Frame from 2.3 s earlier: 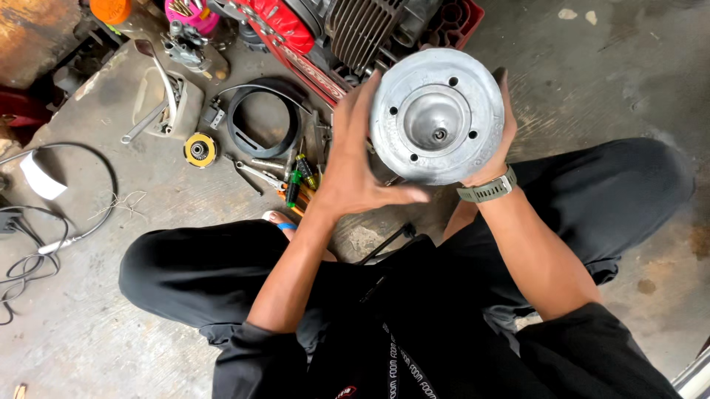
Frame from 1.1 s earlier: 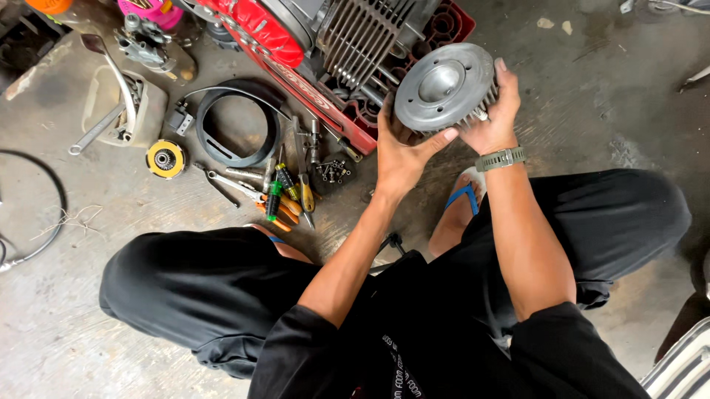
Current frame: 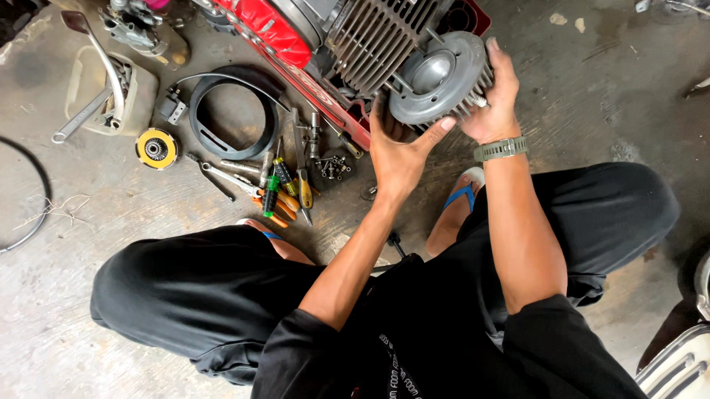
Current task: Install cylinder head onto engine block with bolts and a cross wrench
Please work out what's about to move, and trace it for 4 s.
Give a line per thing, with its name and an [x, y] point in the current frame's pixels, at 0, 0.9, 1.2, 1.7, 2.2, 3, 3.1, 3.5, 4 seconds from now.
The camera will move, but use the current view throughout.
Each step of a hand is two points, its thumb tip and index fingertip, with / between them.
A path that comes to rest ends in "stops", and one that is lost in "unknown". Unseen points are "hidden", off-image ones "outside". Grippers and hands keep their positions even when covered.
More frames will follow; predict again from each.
finned metal cylinder head with spark plug: [442, 80] [436, 76] [433, 74] [426, 69] [421, 65] [416, 62] [419, 63] [422, 69] [414, 80]
left hand: [448, 122]/[382, 93] [432, 112]/[381, 88] [417, 111]/[370, 90] [410, 107]/[369, 92] [402, 99]/[375, 85] [399, 91]/[368, 73] [397, 91]/[360, 76] [379, 101]/[351, 83] [307, 140]/[326, 153]
right hand: [490, 44]/[453, 46] [481, 37]/[445, 44] [475, 38]/[439, 50] [467, 35]/[435, 37] [465, 23]/[427, 21] [461, 25]/[424, 29] [460, 23]/[425, 26] [481, 33]/[438, 23] [544, 111]/[537, 85]

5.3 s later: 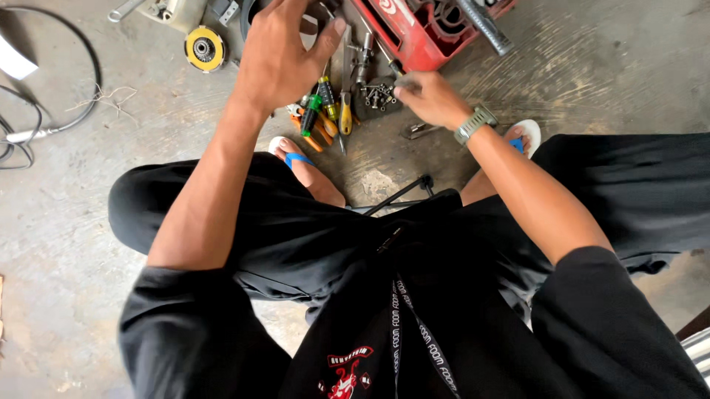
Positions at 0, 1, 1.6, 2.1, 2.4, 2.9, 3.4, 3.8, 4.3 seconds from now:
small steel head bolt: hidden hidden hidden [545, 2] outside hidden hidden hidden hidden
left hand: [341, 22]/[327, 0] [339, 26]/outside [422, 27]/outside [499, 4]/outside outside outside outside stops
right hand: [395, 90]/[395, 85] [385, 89]/[384, 91] [384, 90]/[384, 97] [537, 5]/outside outside outside outside outside outside

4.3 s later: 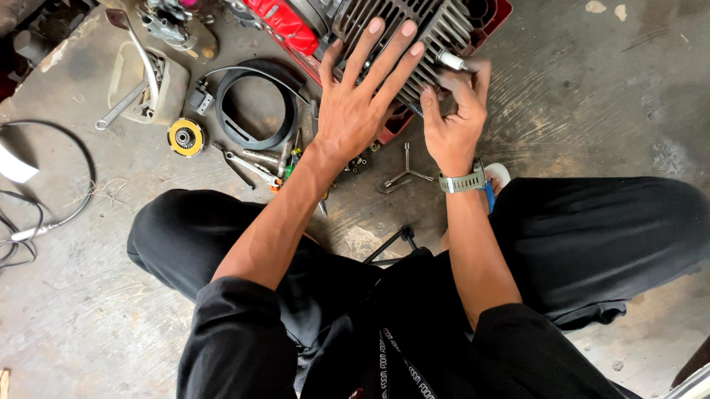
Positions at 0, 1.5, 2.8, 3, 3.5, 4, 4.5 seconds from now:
left hand: [378, 67]/[420, 43] [394, 69]/[419, 43] [359, 142]/[355, 121] [347, 159]/[334, 127] [343, 170]/[322, 138] [337, 158]/[334, 131] [387, 101]/[390, 91]
right hand: [425, 85]/[431, 76] [427, 87]/[429, 85] [362, 153]/[371, 162] [358, 161]/[357, 159] [354, 171]/[357, 167] [353, 165]/[356, 169] [368, 153]/[374, 153]

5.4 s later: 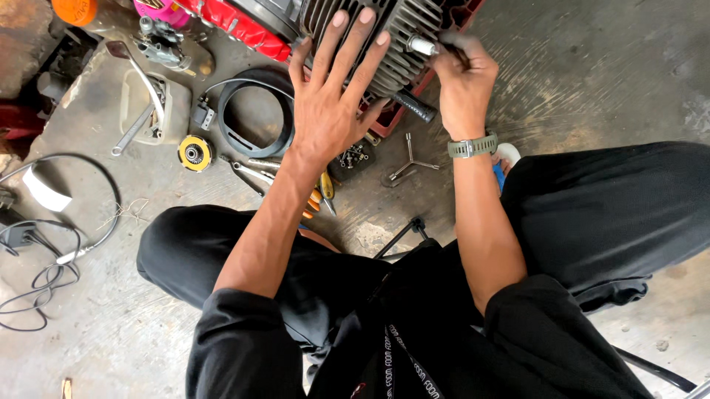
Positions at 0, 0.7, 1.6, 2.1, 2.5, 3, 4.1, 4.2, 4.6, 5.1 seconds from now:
right hand: [437, 52]/[436, 37] [423, 45]/[418, 48] [435, 54]/[433, 38] [418, 34]/[412, 37] [414, 34]/[411, 36] [413, 32]/[421, 50] [409, 43]/[411, 25] [413, 36]/[418, 32] [415, 38]/[414, 31] [415, 37]/[412, 32]

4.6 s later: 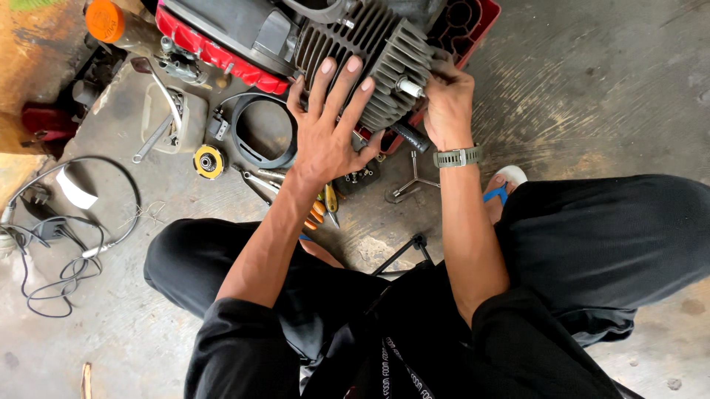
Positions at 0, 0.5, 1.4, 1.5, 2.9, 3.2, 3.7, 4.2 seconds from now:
right hand: [414, 68]/[414, 61] [413, 67]/[410, 63] [432, 92]/[410, 88] [430, 87]/[418, 89] [429, 79]/[422, 75] [432, 80]/[429, 92] [430, 91]/[431, 93] [426, 94]/[439, 103]

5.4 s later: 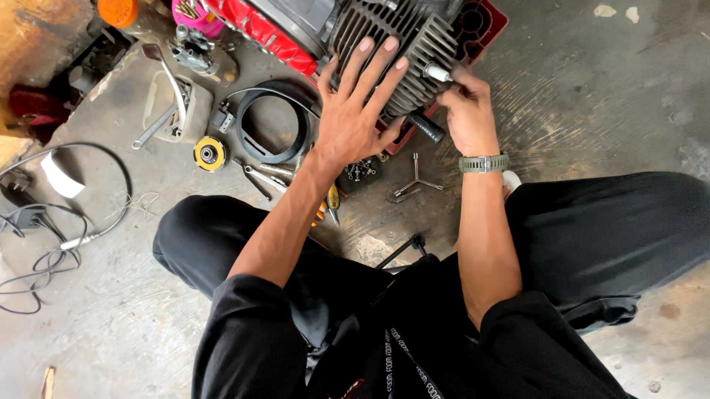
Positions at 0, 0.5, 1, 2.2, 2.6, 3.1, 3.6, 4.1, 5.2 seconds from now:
small steel head bolt: hidden hidden hidden hidden hidden [487, 83] [467, 61] hidden hidden
left hand: [405, 110]/[401, 61] [389, 115]/[394, 73] [359, 133]/[345, 120] [354, 134]/[358, 121] [379, 109]/[383, 97] [407, 106]/[400, 63] [420, 100]/[415, 55] stops
right hand: [440, 95]/[433, 82] [497, 126]/[494, 111] [384, 172]/[384, 174] [368, 182]/[377, 186] [402, 182]/[400, 179] [491, 93]/[488, 84] [473, 65]/[474, 58] [448, 55]/[450, 53] [443, 56]/[443, 63]

